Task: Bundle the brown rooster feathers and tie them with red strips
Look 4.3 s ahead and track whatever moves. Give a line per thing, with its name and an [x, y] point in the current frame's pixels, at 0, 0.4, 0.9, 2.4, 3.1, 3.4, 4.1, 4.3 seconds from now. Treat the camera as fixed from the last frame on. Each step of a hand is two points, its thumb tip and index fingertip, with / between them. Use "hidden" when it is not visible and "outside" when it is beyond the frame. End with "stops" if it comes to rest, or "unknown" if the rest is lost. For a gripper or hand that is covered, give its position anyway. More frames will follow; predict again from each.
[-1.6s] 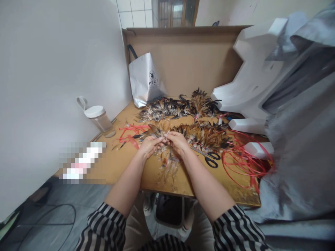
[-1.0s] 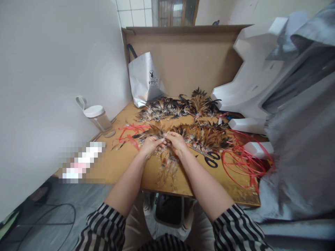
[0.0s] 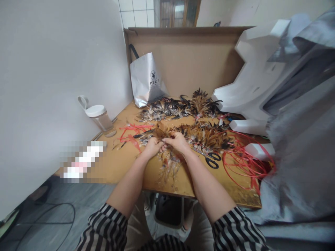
small bunch of brown rooster feathers: [162, 132] [166, 130] [166, 129] [127, 135] [128, 137] [128, 137] [140, 142] [142, 142]
left hand: [166, 143]/[166, 147] [167, 142]/[167, 146] [166, 142]/[167, 145] [133, 140]/[135, 139] [134, 142]/[136, 141] [134, 143]/[136, 141] [142, 151]/[145, 150] [143, 152]/[145, 151]
right hand: [163, 140]/[164, 141] [164, 138]/[166, 139] [164, 138]/[166, 137] [151, 150]/[150, 150] [143, 150]/[143, 152] [149, 139]/[151, 139] [152, 139]/[153, 139] [153, 139]/[154, 138]

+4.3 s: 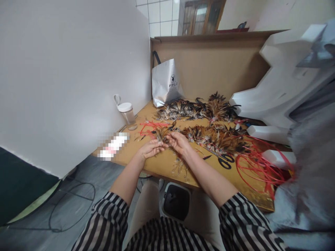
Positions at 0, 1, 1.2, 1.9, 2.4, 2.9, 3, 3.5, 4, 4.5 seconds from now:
small bunch of brown rooster feathers: [161, 135] [169, 137] [169, 137] [174, 135] [170, 140] [167, 137] [167, 140] [170, 137] stops
left hand: [161, 144]/[163, 144] [170, 144]/[167, 148] [170, 146]/[167, 150] [173, 144]/[172, 147] [171, 152]/[170, 155] [169, 144]/[168, 146] [170, 149]/[168, 153] [170, 146]/[171, 146] [172, 148]/[172, 148] [171, 152]/[170, 152]
right hand: [171, 134]/[172, 134] [175, 141]/[174, 143] [173, 144]/[173, 145] [174, 141]/[174, 142] [173, 144]/[173, 146] [170, 146]/[170, 148] [170, 147]/[170, 150] [173, 143]/[174, 145] [173, 144]/[175, 145] [171, 145]/[173, 146]

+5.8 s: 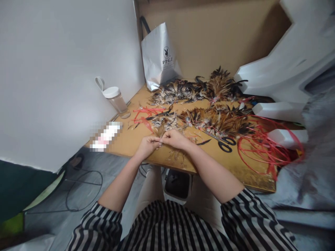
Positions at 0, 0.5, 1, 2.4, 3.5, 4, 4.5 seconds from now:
right hand: [161, 141]/[163, 144] [169, 137]/[169, 138] [165, 136]/[166, 138] [165, 139]/[165, 141] [162, 139]/[161, 141] [169, 137]/[166, 136] [169, 138]/[169, 140]

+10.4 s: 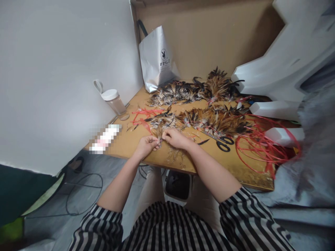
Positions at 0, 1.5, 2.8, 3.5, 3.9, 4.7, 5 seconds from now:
left hand: [161, 142]/[159, 143] [161, 143]/[159, 141] [156, 141]/[158, 142] [154, 143]/[156, 144] [153, 144]/[155, 146] [161, 145]/[159, 144] [157, 139]/[155, 139]
right hand: [165, 137]/[164, 140] [163, 143]/[162, 145] [159, 141]/[157, 141] [164, 139]/[161, 140] [164, 138]/[162, 139] [163, 139]/[161, 139] [166, 128]/[164, 127]

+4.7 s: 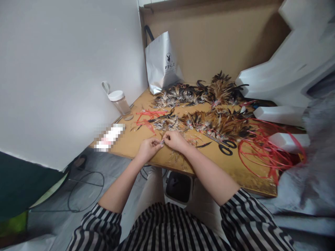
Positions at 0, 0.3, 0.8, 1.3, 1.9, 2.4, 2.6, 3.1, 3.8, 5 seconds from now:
small bunch of brown rooster feathers: [161, 139] [163, 132] [165, 124] [166, 124] [177, 115] [178, 111] [179, 111] [180, 113] [181, 113] [215, 112]
left hand: [163, 145]/[162, 145] [160, 139]/[158, 139] [165, 133]/[163, 131] [167, 131]/[164, 131] [178, 120]/[174, 121] [178, 120]/[176, 120] [178, 120]/[176, 121] [182, 123]/[181, 122] [182, 123]/[180, 124] [179, 120]/[179, 119]
right hand: [166, 139]/[164, 140] [169, 129]/[167, 129] [168, 129]/[169, 131] [168, 131]/[170, 133] [178, 120]/[179, 122] [180, 117]/[183, 120] [180, 118]/[182, 121] [182, 118]/[184, 121] [183, 118]/[184, 122] [213, 117]/[212, 124]

